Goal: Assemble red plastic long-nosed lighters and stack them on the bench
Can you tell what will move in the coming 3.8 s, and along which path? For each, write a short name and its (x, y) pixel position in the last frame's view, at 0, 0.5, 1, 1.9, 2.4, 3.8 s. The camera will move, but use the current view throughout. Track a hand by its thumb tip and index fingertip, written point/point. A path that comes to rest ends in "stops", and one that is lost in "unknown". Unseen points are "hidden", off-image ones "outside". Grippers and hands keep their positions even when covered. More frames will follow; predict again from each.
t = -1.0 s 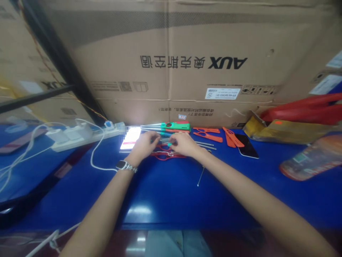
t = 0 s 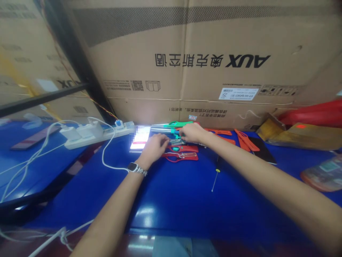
green plastic lighter trigger: (175, 148) (181, 149) (180, 151) (179, 152) (171, 155) (176, 157)
left hand: (168, 140)/(169, 143) (182, 151)/(182, 149) (181, 148)/(182, 149) (180, 149)/(180, 148) (167, 154)/(171, 153) (171, 157)/(172, 158)
right hand: (184, 137)/(182, 139) (180, 144)/(182, 148) (182, 148)/(180, 147) (178, 148)/(182, 145) (183, 149)/(183, 150) (182, 155)/(182, 158)

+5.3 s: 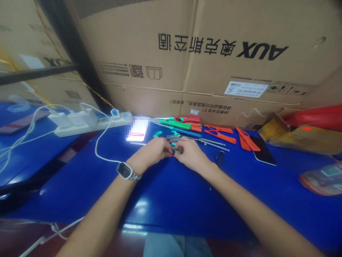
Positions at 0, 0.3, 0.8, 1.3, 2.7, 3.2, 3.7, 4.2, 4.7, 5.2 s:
red lighter body with long metal nozzle: (173, 153) (173, 154) (175, 155) (176, 156) (188, 152) (186, 153) (178, 155) (187, 151) (184, 151) (186, 154)
left hand: (169, 155)/(171, 156) (169, 155)/(172, 157) (169, 155)/(173, 158) (169, 156)/(172, 158) (171, 156)/(173, 159) (172, 156)/(174, 157) (172, 155)/(173, 159) (178, 155)/(181, 152) (173, 143)/(175, 141) (169, 138)/(170, 141)
right hand: (176, 151)/(175, 153) (177, 152)/(176, 157) (179, 151)/(178, 154) (180, 150)/(178, 151) (180, 149)/(177, 152) (176, 153)/(173, 149) (180, 152)/(178, 152) (189, 154)/(184, 147) (185, 154)/(182, 147) (185, 137)/(182, 137)

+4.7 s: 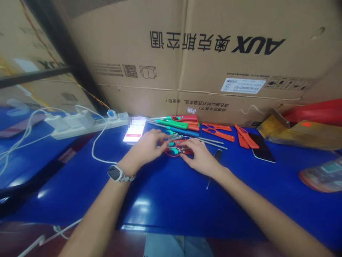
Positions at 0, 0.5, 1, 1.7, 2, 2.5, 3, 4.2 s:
red lighter cover half: (178, 143) (178, 143) (176, 144) (180, 143) (180, 139) (185, 145) (181, 148) (182, 153)
left hand: (168, 143)/(171, 141) (165, 138)/(166, 141) (164, 142)/(166, 142) (168, 139)/(168, 138) (170, 135)/(170, 128) (175, 141)/(175, 136) (170, 150)/(172, 150) (169, 151)/(169, 151)
right hand: (181, 154)/(178, 147) (182, 137)/(178, 137) (183, 146)/(180, 142) (181, 146)/(178, 140) (180, 139)/(178, 139) (184, 151)/(182, 138) (181, 156)/(180, 148) (181, 159)/(184, 157)

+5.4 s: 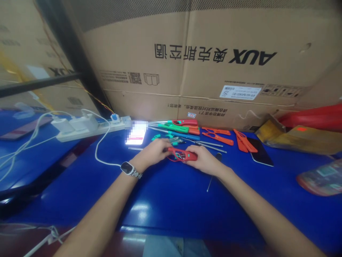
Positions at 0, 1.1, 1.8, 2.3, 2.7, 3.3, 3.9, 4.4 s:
red lighter cover half: (184, 155) (184, 155) (184, 155) (184, 155) (194, 144) (188, 149) (181, 157) (179, 157)
left hand: (173, 152)/(172, 155) (172, 151)/(174, 156) (170, 153)/(172, 156) (170, 160)/(173, 155) (178, 165)/(178, 155) (175, 166)/(173, 146) (174, 165)/(172, 147) (174, 166)/(172, 149)
right hand: (184, 161)/(186, 159) (184, 161)/(186, 160) (184, 162)/(184, 160) (184, 162)/(185, 160) (187, 152)/(187, 141) (184, 156)/(184, 145) (178, 164)/(177, 155) (175, 165)/(174, 156)

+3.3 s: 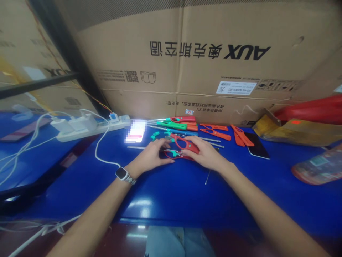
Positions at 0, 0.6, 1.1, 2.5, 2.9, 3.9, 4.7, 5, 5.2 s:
red lighter body with long metal nozzle: (177, 155) (176, 155) (175, 155) (175, 154) (175, 154) (165, 152) (170, 153) stops
red lighter cover half: (186, 145) (179, 153) (177, 153) (176, 152) (176, 153) hidden (167, 146) stops
left hand: (174, 162)/(172, 143) (174, 161)/(171, 144) (173, 162)/(171, 145) (155, 154)/(161, 149) (158, 150)/(161, 150) stops
right hand: (183, 152)/(182, 141) (177, 160)/(176, 151) (175, 161)/(173, 153) (175, 160)/(172, 150) (175, 160)/(172, 150) (165, 152)/(167, 151) (168, 151)/(171, 152) stops

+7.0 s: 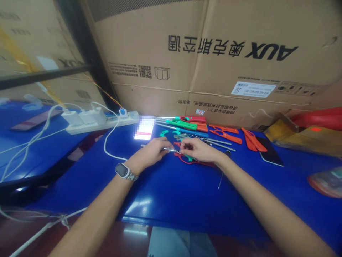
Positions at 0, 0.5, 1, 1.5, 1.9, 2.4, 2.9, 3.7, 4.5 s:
left hand: (168, 150)/(174, 151) (169, 150)/(174, 151) (172, 152)/(176, 151) (173, 152)/(178, 151) (173, 152)/(178, 151) (175, 152)/(179, 149) (176, 152)/(180, 152) (174, 153)/(178, 151) (177, 154)/(180, 154)

